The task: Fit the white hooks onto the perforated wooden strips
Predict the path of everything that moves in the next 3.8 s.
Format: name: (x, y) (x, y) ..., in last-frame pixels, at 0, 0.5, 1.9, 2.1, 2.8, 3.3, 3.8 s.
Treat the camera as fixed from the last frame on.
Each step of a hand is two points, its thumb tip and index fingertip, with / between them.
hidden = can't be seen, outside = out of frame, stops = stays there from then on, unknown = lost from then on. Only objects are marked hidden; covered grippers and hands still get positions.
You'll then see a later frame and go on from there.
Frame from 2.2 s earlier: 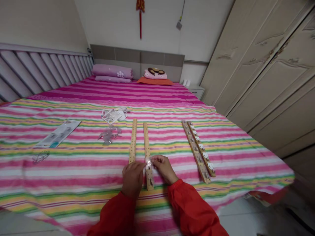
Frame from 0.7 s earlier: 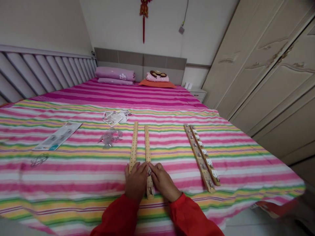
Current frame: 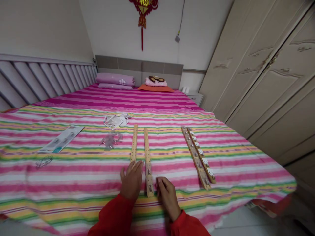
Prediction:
left hand: (139, 171)/(145, 162) (138, 175)/(147, 165) (143, 162)/(145, 156) (143, 161)/(146, 154) (139, 168)/(146, 157) (121, 150)/(120, 147) (113, 151)/(113, 152)
right hand: (159, 178)/(156, 183) (154, 185)/(152, 189) (150, 165)/(147, 164) (150, 165)/(147, 165) (152, 162)/(147, 165) (153, 162)/(150, 165) (153, 162)/(151, 166)

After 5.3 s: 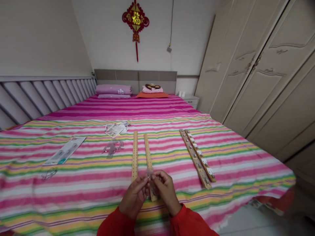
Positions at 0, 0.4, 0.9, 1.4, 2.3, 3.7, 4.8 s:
clear adhesive hook: (150, 174) (153, 176) (152, 175) (150, 173) (150, 163) stops
left hand: (150, 179)/(147, 178) (149, 182)/(148, 182) (151, 180)/(150, 181) (145, 173)/(148, 172) (142, 164)/(147, 161) (143, 170)/(151, 162) (142, 169)/(151, 163)
right hand: (153, 175)/(153, 177) (158, 171)/(158, 176) (157, 173)/(156, 179) (158, 172)/(156, 171) (153, 162)/(153, 163) (151, 163)/(153, 163) (154, 166)/(148, 160)

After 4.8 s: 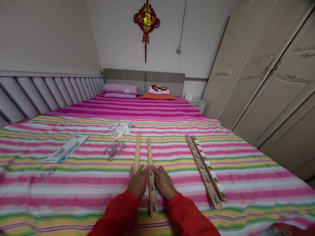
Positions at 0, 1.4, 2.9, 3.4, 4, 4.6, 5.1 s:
clear adhesive hook: hidden hidden (121, 150) (121, 161) (118, 163) (119, 163) (121, 163)
left hand: (143, 177)/(153, 170) (143, 175)/(148, 161) (124, 152)/(124, 151) (120, 163)/(119, 159) (115, 162)/(113, 167) (121, 161)/(124, 166) (124, 163)/(124, 163)
right hand: (156, 175)/(149, 167) (161, 175)/(156, 171) (161, 175)/(158, 174) stops

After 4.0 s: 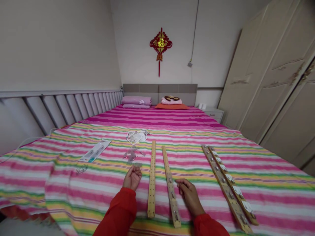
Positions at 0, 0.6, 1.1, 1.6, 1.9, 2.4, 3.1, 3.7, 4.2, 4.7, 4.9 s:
clear adhesive hook: (137, 166) (138, 167) (139, 167) (139, 166) (143, 171) (170, 188) (175, 196) (173, 174) (170, 166) stops
left hand: (134, 165)/(133, 170) (140, 165)/(142, 170) (142, 167)/(142, 167) (140, 171)/(140, 170) (146, 175)/(145, 176) (170, 194)/(168, 198) (167, 191)/(166, 199) (173, 174)/(169, 176) (172, 163)/(167, 166) (167, 166)/(165, 166) (166, 166)/(165, 166)
right hand: (178, 183)/(176, 181) (178, 183)/(176, 182) (179, 183)/(176, 182) (179, 183)/(177, 181) (179, 183)/(177, 181) (177, 183)/(173, 177) (179, 191)/(178, 194) (176, 176)/(176, 181) (172, 168)/(174, 172) stops

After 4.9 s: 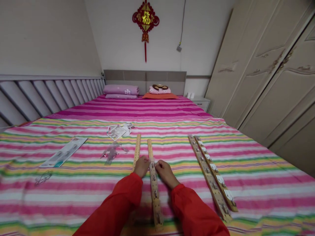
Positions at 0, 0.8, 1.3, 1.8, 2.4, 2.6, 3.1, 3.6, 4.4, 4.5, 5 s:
left hand: (151, 162)/(149, 162) (150, 165)/(153, 163) (150, 166)/(154, 162) (149, 166)/(152, 158) (147, 169)/(151, 160) (148, 170)/(152, 161) (126, 170)/(130, 166) (121, 175)/(125, 173) stops
right hand: (155, 165)/(158, 169) (155, 164)/(157, 168) (155, 165)/(151, 160) (153, 164)/(150, 158) (159, 167)/(160, 158) (160, 167)/(160, 158) (163, 167)/(161, 166) (163, 169)/(162, 174) (165, 174)/(165, 180) stops

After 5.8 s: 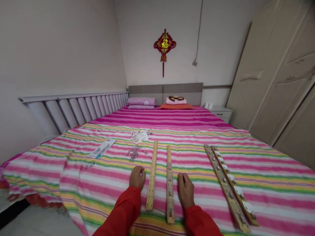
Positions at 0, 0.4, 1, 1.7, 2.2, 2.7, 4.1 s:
clear adhesive hook: hidden hidden hidden (144, 152) (147, 149) (168, 169) (170, 156)
left hand: (141, 171)/(144, 170) (141, 171)/(144, 170) (142, 170)/(144, 170) (142, 151)/(144, 151) (147, 149)/(144, 153) (163, 169)/(163, 170) (171, 153)/(168, 153)
right hand: (180, 174)/(180, 182) (179, 173)/(180, 180) (180, 173)/(180, 180) (180, 173)/(178, 179) (180, 173)/(179, 179) (173, 166)/(171, 166) (172, 157)/(173, 160)

